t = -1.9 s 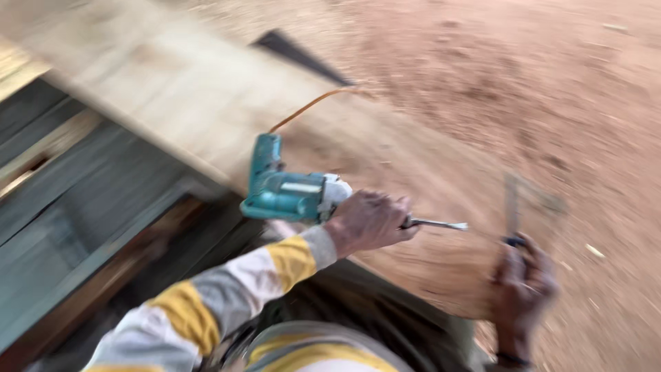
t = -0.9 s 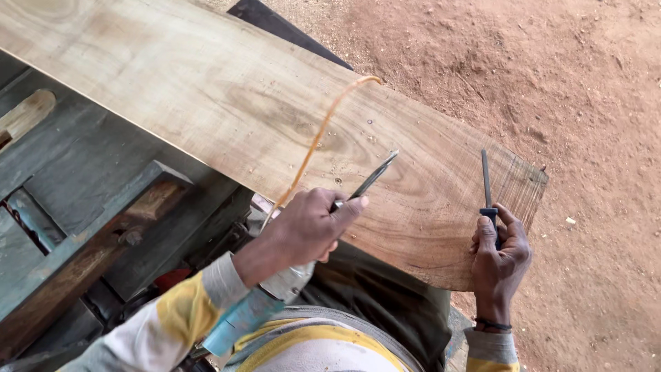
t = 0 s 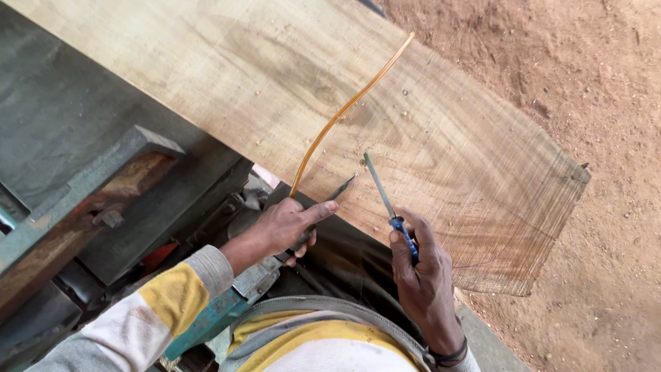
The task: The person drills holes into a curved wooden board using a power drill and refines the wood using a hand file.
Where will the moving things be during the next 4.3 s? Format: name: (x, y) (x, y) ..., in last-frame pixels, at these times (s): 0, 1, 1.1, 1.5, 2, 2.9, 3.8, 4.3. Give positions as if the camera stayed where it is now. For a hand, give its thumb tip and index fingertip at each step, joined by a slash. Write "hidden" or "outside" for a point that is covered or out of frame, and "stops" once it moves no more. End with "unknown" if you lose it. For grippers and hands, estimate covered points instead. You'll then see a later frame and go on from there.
hand file with blue handle: (390, 210) (373, 208) (366, 205) (362, 194) (360, 195) (362, 187) (358, 178) (344, 167)
left hand: (335, 205)/(305, 244) (333, 198)/(298, 238) (334, 197)/(298, 238) (336, 200)/(299, 241) (334, 198)/(297, 242) (327, 191)/(297, 241) stops
right hand: (395, 235)/(399, 212) (376, 235)/(378, 208) (369, 231)/(369, 204) (370, 226)/(368, 200) (369, 224)/(367, 196) (377, 216)/(368, 185) (383, 209)/(368, 178) (375, 206)/(356, 167)

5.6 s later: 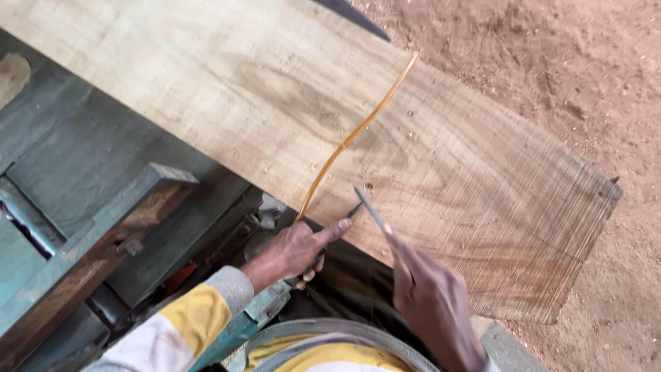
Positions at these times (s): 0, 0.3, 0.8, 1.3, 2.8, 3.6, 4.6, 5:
teal corded power drill: (263, 305) (263, 297) (264, 301) (267, 302) (262, 296) (266, 293) (260, 286) (265, 287)
hand file with blue handle: (382, 225) (407, 195) (386, 228) (369, 204) (372, 203) (385, 218) (604, 160) (431, 203)
left hand: (348, 224)/(312, 268) (346, 220)/(311, 262) (347, 219)/(313, 261) (348, 223)/(313, 266) (346, 215)/(312, 261) (348, 213)/(316, 258) (344, 206)/(318, 248) (349, 210)/(326, 246)
right hand: (400, 261)/(391, 228) (417, 227)/(416, 201) (399, 261)/(392, 233) (387, 237)/(376, 208) (392, 236)/(380, 204) (399, 245)/(390, 217) (590, 179)/(604, 156) (438, 218)/(442, 207)

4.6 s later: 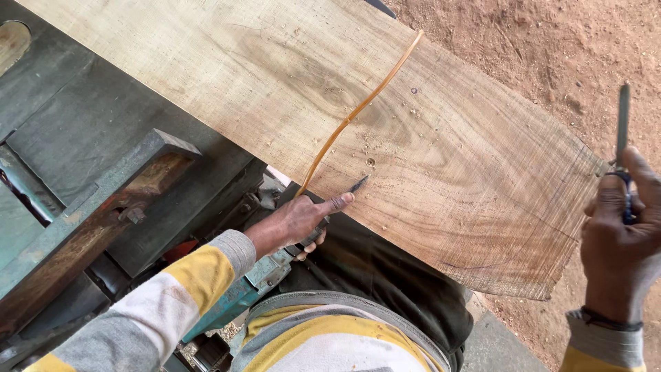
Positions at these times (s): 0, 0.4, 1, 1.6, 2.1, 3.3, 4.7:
teal corded power drill: (263, 274) (268, 275) (271, 279) (269, 281) (267, 285) (266, 284) (269, 295)
hand file with blue handle: (621, 158) (439, 198) (398, 209) (391, 204) (389, 207) (379, 189) (450, 178)
left hand: (350, 198)/(323, 239) (355, 201)/(331, 237) (354, 202)/(326, 240) (354, 203)/(324, 244) (350, 206)/(319, 247) (351, 207)/(322, 251) (353, 212)/(317, 251)
right hand: (606, 177)/(621, 154) (445, 213)/(450, 202) (407, 235)/(405, 212) (406, 230)/(397, 209) (405, 235)/(397, 213) (393, 215)/(387, 197) (450, 193)/(453, 180)

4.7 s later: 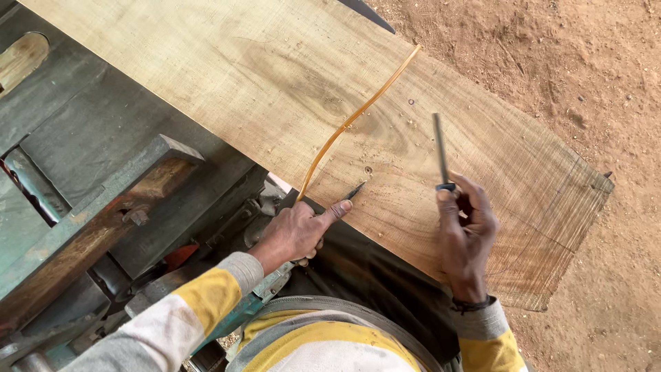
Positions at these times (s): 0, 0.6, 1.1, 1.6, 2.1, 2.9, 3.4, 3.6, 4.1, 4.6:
teal corded power drill: (265, 286) (270, 290) (259, 251) (263, 253) (264, 259) (273, 287) (244, 269) (243, 264) (243, 255) (240, 285)
hand file with blue handle: (445, 176) (445, 172) (449, 157) (392, 180) (398, 173) (417, 168) (410, 160) (411, 156) (423, 170) (412, 195)
left hand: (349, 207)/(313, 245) (348, 222)/(314, 255) (347, 211)/(310, 236) (352, 219)/(315, 242) (350, 237)/(325, 230) (325, 239)/(301, 230) (330, 238)/(305, 230) (329, 237)/(307, 226) (328, 233)/(304, 227) (315, 270)/(303, 276)
right hand: (445, 190)/(448, 177) (443, 190)/(450, 173) (447, 176)/(449, 171) (373, 215)/(396, 192) (373, 213)/(397, 191) (385, 200)/(406, 187) (378, 193)/(402, 181) (378, 189)/(401, 175) (382, 204)/(410, 185) (370, 231)/(399, 210)

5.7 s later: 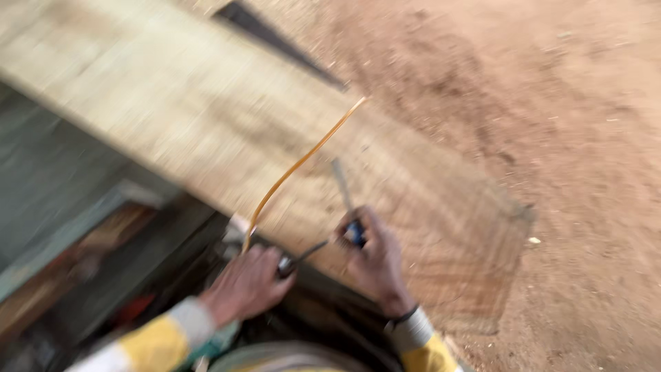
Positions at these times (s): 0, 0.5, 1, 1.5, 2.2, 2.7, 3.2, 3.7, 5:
teal corded power drill: (222, 333) (222, 324) (230, 308) (202, 272) (208, 268) (206, 271) (228, 284) (190, 280) (189, 283)
hand file with blue handle: (348, 205) (343, 174) (370, 170) (376, 216) (365, 224) (359, 223) (355, 219) (353, 219) (344, 219)
left hand: (291, 276)/(275, 264) (281, 242)/(269, 251) (294, 245)/(271, 261) (306, 235)/(282, 233) (308, 234)/(287, 234) (305, 235)/(284, 233) (305, 226)/(278, 239) (312, 221)/(280, 240) (304, 218)/(275, 241)
right hand: (335, 236)/(346, 228) (328, 185)/(339, 184) (376, 179)/(360, 165) (380, 232)/(382, 210) (370, 251)/(371, 222) (370, 252)/(363, 224) (368, 250)/(362, 225) (365, 248)/(359, 224) (352, 238)/(346, 217)

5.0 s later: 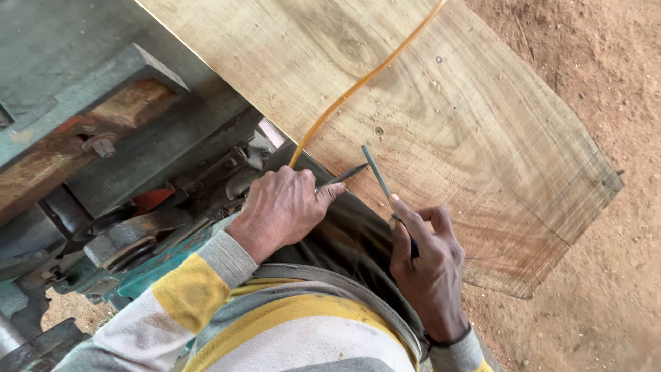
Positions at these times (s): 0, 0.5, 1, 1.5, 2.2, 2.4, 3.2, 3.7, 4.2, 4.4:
teal corded power drill: (201, 244) (193, 248) (178, 261) (186, 258) (189, 255) (187, 249) (192, 246) (186, 253) (187, 258) (189, 260)
hand file with blue handle: (389, 196) (378, 164) (386, 184) (377, 175) (381, 191) (366, 174) (375, 190) (377, 191) (366, 173) (379, 194)
right hand: (395, 219)/(393, 194) (392, 199)/(387, 176) (397, 207)/(393, 179) (392, 207)/(387, 182) (389, 216)/(385, 190) (379, 200)/(374, 177) (386, 216)/(381, 189) (386, 219)/(381, 193) (379, 201)/(372, 178) (387, 217)/(382, 193)

